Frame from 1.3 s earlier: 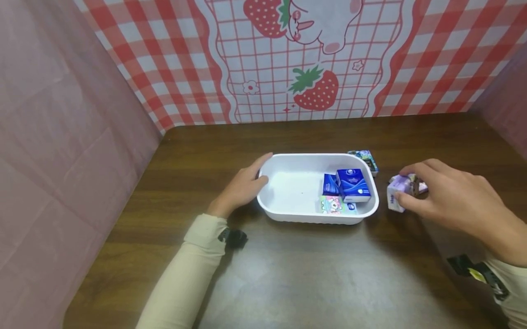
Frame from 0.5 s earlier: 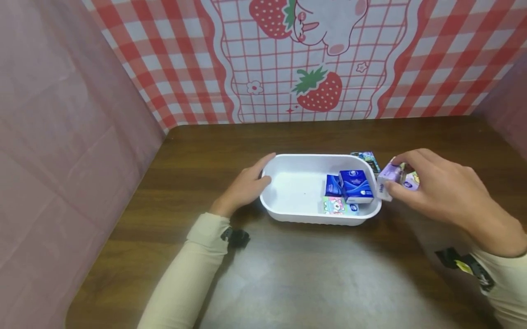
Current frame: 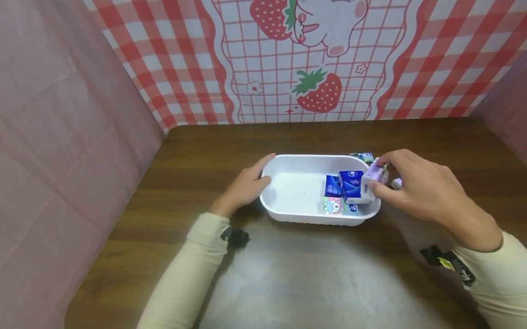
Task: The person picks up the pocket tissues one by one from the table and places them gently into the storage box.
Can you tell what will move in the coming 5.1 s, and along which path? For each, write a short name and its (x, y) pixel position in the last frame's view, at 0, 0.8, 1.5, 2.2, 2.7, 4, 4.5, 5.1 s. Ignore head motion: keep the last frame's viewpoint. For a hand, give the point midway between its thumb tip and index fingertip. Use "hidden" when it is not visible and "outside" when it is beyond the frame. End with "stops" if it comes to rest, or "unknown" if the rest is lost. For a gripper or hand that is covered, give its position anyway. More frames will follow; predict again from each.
purple tissue pack with white cartoon: (374, 178) (349, 175) (326, 180) (319, 184) (317, 186) (310, 194) (309, 196) (307, 198)
right hand: (377, 176) (351, 175) (330, 182) (321, 189) (317, 191) (306, 198) (305, 200) (309, 195)

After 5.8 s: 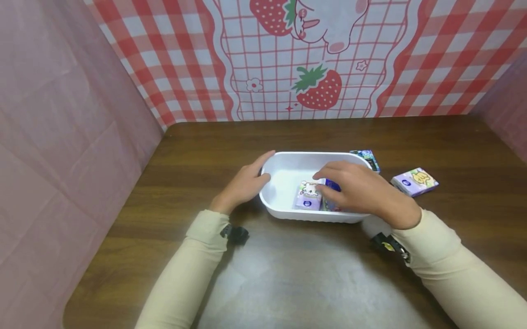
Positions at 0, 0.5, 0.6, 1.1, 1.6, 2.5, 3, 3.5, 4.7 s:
right hand: (320, 186) (330, 182) (332, 181) (343, 177) (356, 172) (380, 170) (388, 169) (395, 169) (401, 173)

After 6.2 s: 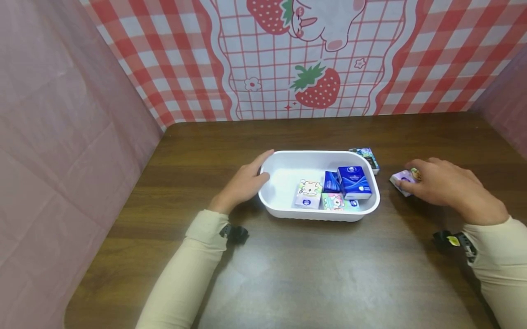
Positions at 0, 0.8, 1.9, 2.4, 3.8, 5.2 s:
purple tissue pack with yellow cartoon: (407, 180) (406, 179) (400, 169) (390, 162) (342, 175) (320, 185)
right hand: (406, 176) (408, 174) (397, 164) (387, 157) (340, 170) (320, 181)

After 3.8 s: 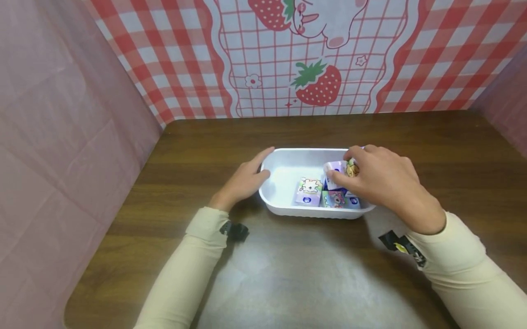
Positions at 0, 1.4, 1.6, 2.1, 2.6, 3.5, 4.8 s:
purple tissue pack with yellow cartoon: (343, 173) (320, 183) (320, 185) (320, 188) (319, 193) (319, 198) (319, 198)
right hand: (341, 168) (321, 179) (322, 180) (323, 182) (323, 186) (333, 178) (371, 151)

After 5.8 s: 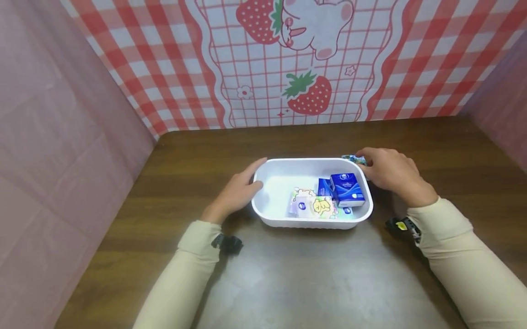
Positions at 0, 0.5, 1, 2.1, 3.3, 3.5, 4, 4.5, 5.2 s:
black and blue floral tissue pack: (357, 160) (358, 161) (361, 163) (363, 164) (367, 152) (365, 152) (352, 156) (344, 159) (333, 166)
right hand: (359, 164) (355, 166) (359, 169) (362, 167) (368, 151) (366, 151) (356, 155) (348, 158) (335, 166)

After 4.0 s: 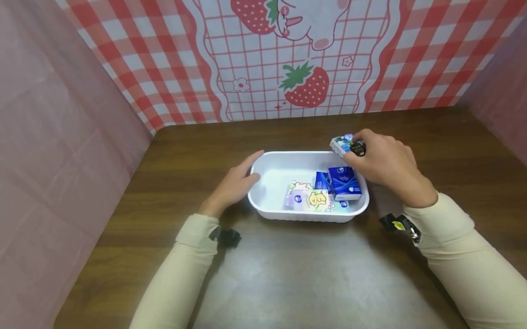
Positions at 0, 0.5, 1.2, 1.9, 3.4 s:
black and blue floral tissue pack: (348, 146) (340, 148) (329, 156) (315, 169) (313, 178)
right hand: (354, 147) (345, 150) (332, 158) (320, 173) (316, 180)

